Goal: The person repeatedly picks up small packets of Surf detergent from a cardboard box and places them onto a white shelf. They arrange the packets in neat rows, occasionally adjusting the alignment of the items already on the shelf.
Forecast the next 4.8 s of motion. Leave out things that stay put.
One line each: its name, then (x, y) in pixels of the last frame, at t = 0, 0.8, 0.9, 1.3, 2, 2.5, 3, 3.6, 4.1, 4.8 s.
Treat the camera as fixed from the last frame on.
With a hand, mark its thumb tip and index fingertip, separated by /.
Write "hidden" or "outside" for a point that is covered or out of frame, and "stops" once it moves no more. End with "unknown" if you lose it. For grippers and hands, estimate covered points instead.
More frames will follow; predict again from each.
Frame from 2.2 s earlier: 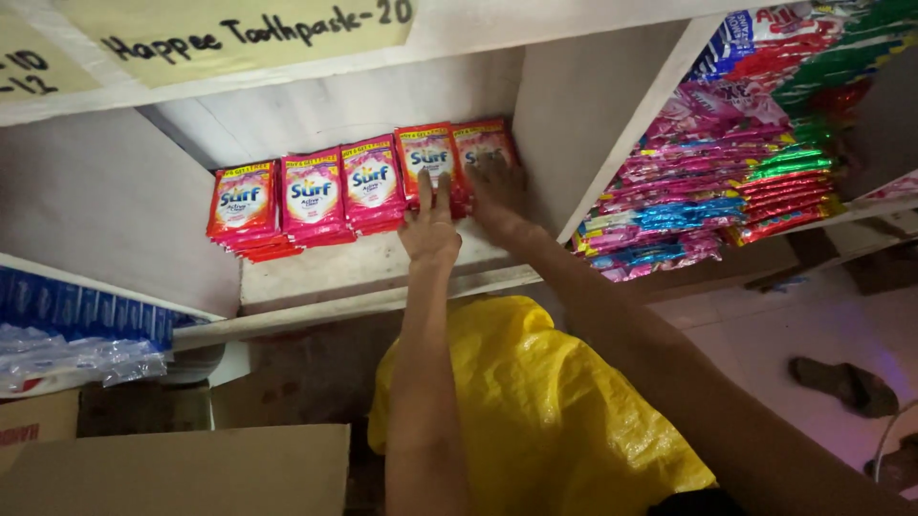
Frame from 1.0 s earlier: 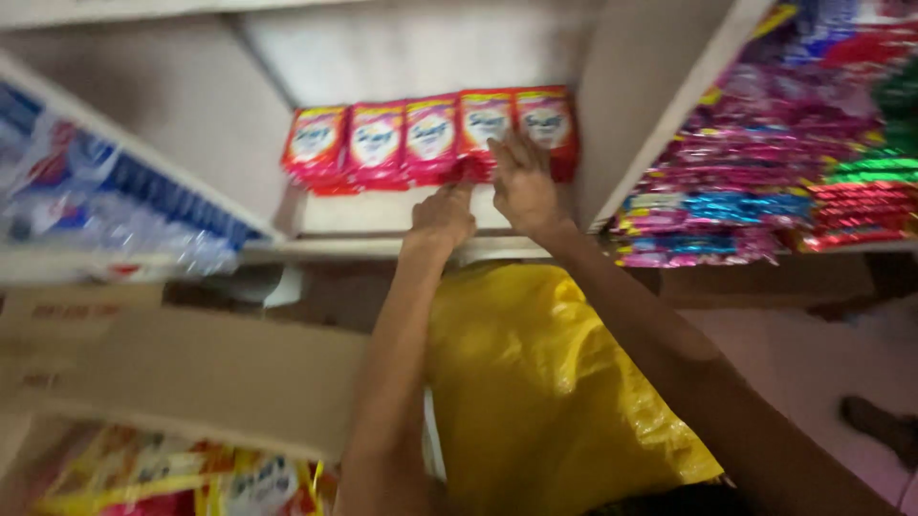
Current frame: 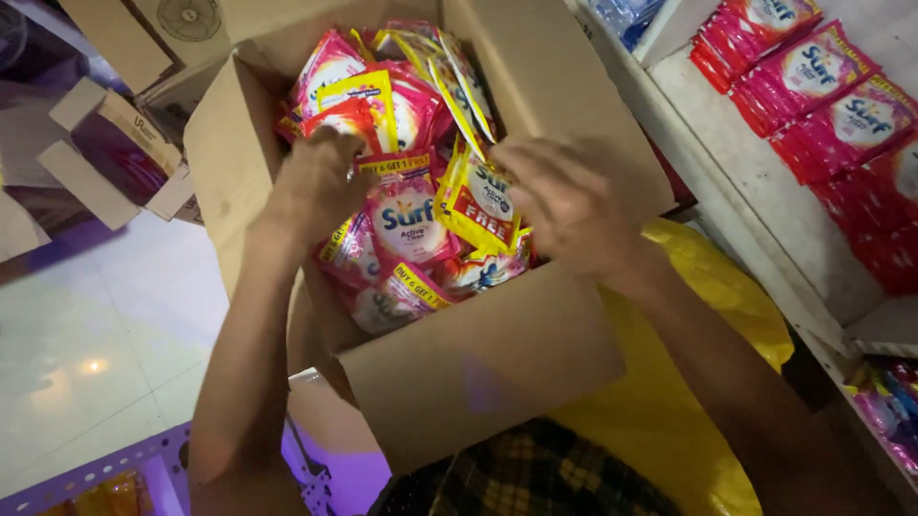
pink Surf detergent packet: (406, 212) (405, 159) (422, 155) (489, 149) (650, 163) (738, 208) (787, 196) (894, 224) outside outside
left hand: (374, 172)/(369, 144) (384, 139)/(366, 128) (386, 125)/(369, 112) (470, 141)/(460, 110) (642, 177)/(658, 133) (717, 209)/(732, 182) (754, 201)/(774, 167) (877, 225)/(905, 200) outside outside
right hand: (512, 187)/(502, 152) (469, 196)/(485, 119) (471, 194)/(486, 117) (539, 171)/(535, 130) (685, 205)/(695, 161) (785, 231)/(800, 194) (816, 233)/(847, 192) outside outside (869, 293)/(913, 276)

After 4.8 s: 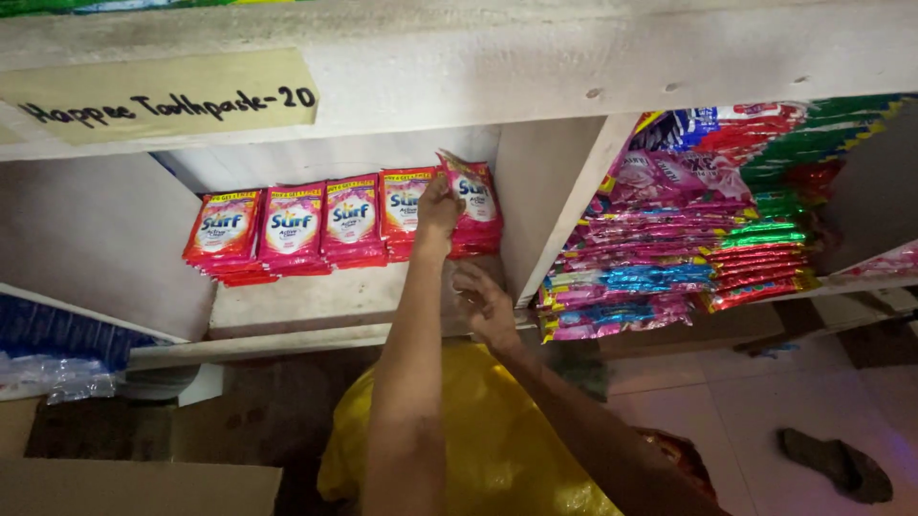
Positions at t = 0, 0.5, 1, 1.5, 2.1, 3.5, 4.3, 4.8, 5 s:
pink Surf detergent packet: (470, 191) (475, 197) (475, 193) (424, 255) stops
left hand: (458, 204)/(461, 180) (468, 209)/(457, 182) (483, 218)/(471, 193) (394, 240)/(389, 206) outside/(249, 491) outside outside outside outside
right hand: (461, 306)/(457, 278) (462, 308)/(460, 278) (466, 311)/(462, 268) (467, 312)/(467, 286) (260, 509)/(233, 478) outside outside outside outside

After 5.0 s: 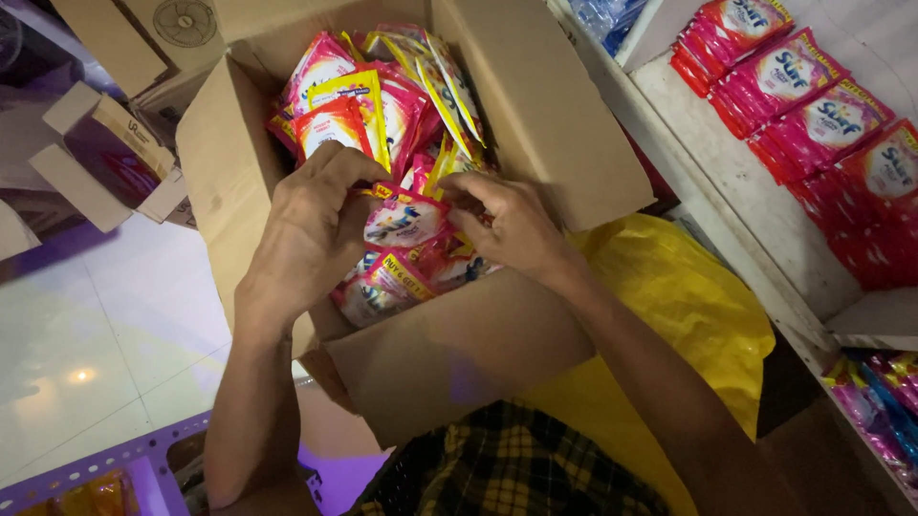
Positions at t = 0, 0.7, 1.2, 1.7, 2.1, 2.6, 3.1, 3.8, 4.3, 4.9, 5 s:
pink Surf detergent packet: (402, 222) (433, 194) (435, 182) (435, 176) (448, 168) (542, 144) (655, 167) (713, 179) (820, 128) (832, 97) (837, 92)
left hand: (364, 203)/(378, 179) (411, 156)/(417, 127) (412, 165)/(409, 146) (406, 157)/(401, 140) (420, 141)/(415, 118) (500, 164)/(506, 118) (616, 181)/(621, 148) (668, 187)/(675, 163) (696, 179)/(720, 157) (773, 104)/(783, 95) (765, 108)/(769, 102)
right hand: (457, 214)/(443, 181) (459, 195)/(455, 188) (464, 188)/(460, 181) (466, 183)/(462, 181) (478, 174)/(468, 156) (568, 147)/(554, 128) (667, 186)/(657, 151) (722, 205)/(718, 164) (804, 150)/(830, 125) (818, 115)/(856, 89) (819, 112)/(853, 81)

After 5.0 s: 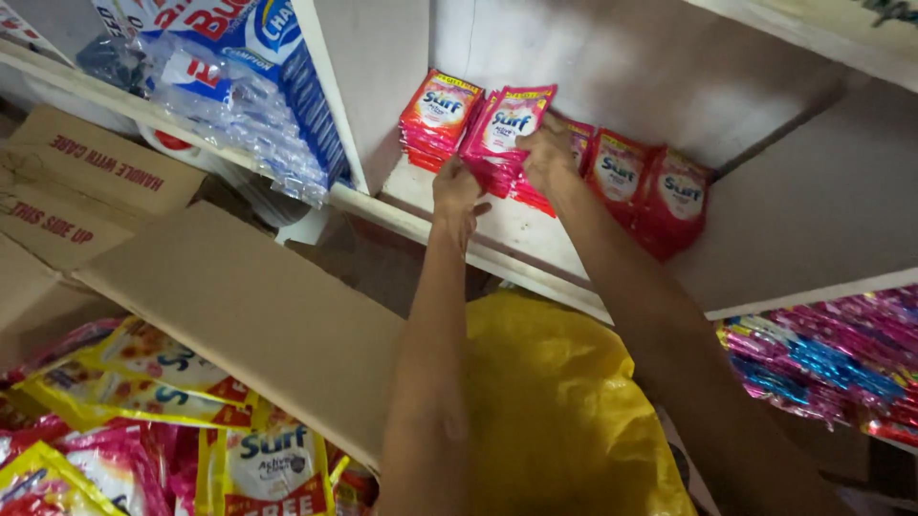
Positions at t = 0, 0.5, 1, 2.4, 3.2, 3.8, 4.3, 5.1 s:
pink Surf detergent packet: (514, 122) (508, 126) (508, 131) (455, 126) stops
yellow Surf detergent packet: (50, 486) (50, 486) (50, 486) (50, 486) (50, 486) (53, 499) (59, 501) outside
left hand: (474, 164)/(476, 154) (478, 196)/(463, 157) (486, 204)/(463, 153) (152, 359)/(120, 326) outside (33, 484)/outside (40, 491)/outside outside
right hand: (515, 139)/(518, 105) (515, 143)/(520, 119) (514, 151)/(535, 115) (367, 303)/(346, 263) (207, 498)/(165, 492) (208, 509)/(178, 492) outside/(158, 506) (129, 514)/(118, 481)

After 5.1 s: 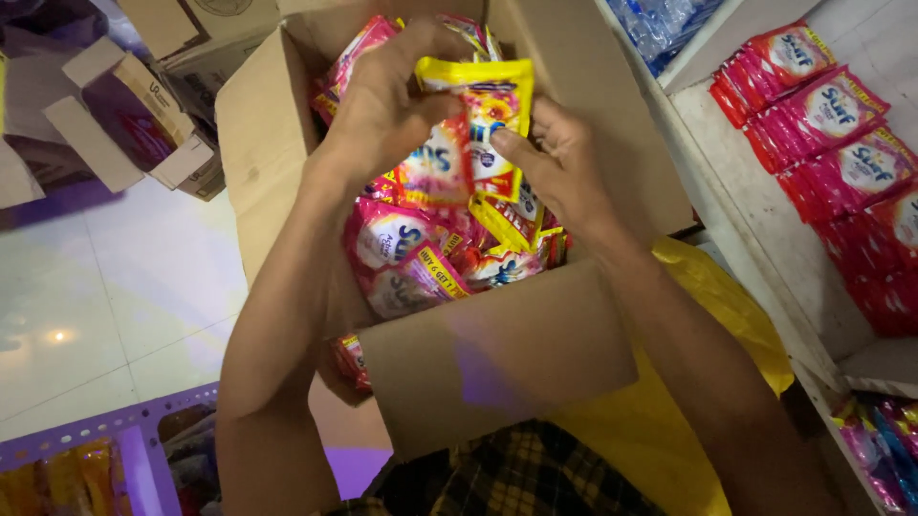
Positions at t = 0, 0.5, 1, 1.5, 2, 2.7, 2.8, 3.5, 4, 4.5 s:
red-orange Surf detergent packet: (432, 158) (417, 159) (469, 122) (563, 125) (715, 120) (804, 160) (814, 166) (892, 184) (873, 193) (877, 189)
yellow Surf detergent packet: (485, 129) (509, 145) (537, 107) hidden hidden (490, 138) stops
left hand: (455, 111)/(456, 49) (407, 142)/(404, 101) (439, 99)/(436, 95) (486, 100)/(494, 95) (626, 114)/(641, 96) (715, 178)/(726, 144) (717, 186)/(725, 150) (761, 229)/(797, 200) (768, 233)/(811, 189) (761, 242)/(807, 195)
right hand: (497, 139)/(490, 118) (527, 155)/(563, 85) (524, 173)/(524, 126) (610, 140)/(593, 136) (725, 159)/(708, 142) (816, 172)/(824, 146) (826, 178)/(844, 156) (892, 192)/outside (863, 201)/(905, 188) (867, 207)/(889, 193)

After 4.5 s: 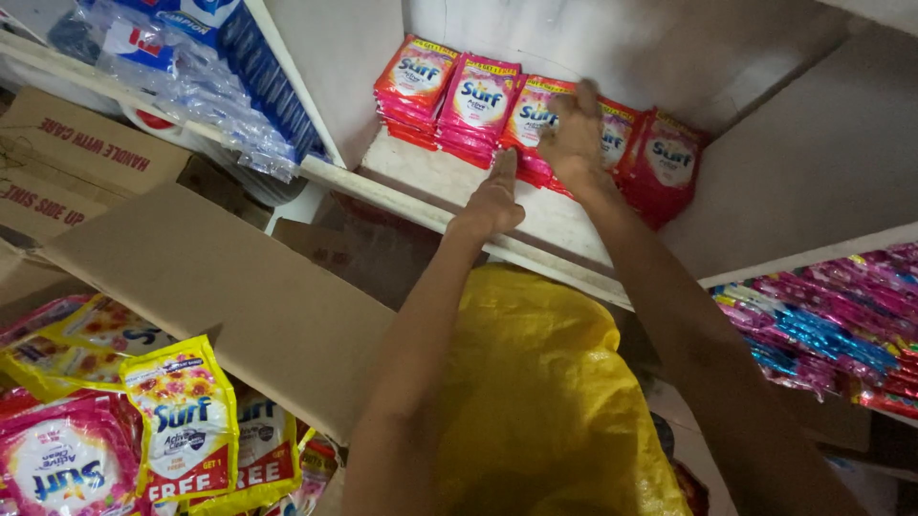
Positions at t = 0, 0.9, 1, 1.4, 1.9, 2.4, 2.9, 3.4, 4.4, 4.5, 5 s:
red-orange Surf detergent packet: (541, 115) (510, 116) stops
pink Surf detergent packet: (60, 467) (60, 467) (60, 467) (60, 467) (60, 467) (60, 467) (69, 466) (87, 454) (35, 486) (40, 486) (48, 475)
left hand: (514, 209)/(509, 149) (452, 161)/(438, 99) (426, 159)/(413, 88) (330, 258)/(306, 173) outside (18, 508)/outside (130, 477)/(43, 476) (102, 489)/(61, 481) outside outside outside
right hand: (548, 130)/(551, 110) (530, 161)/(533, 134) (521, 161)/(526, 133) (408, 212)/(396, 180) (236, 369)/(202, 340) (174, 456)/(131, 441) (109, 486)/(50, 470) (123, 450)/(52, 426) (107, 475)/outside (108, 478)/outside (82, 443)/(75, 437)

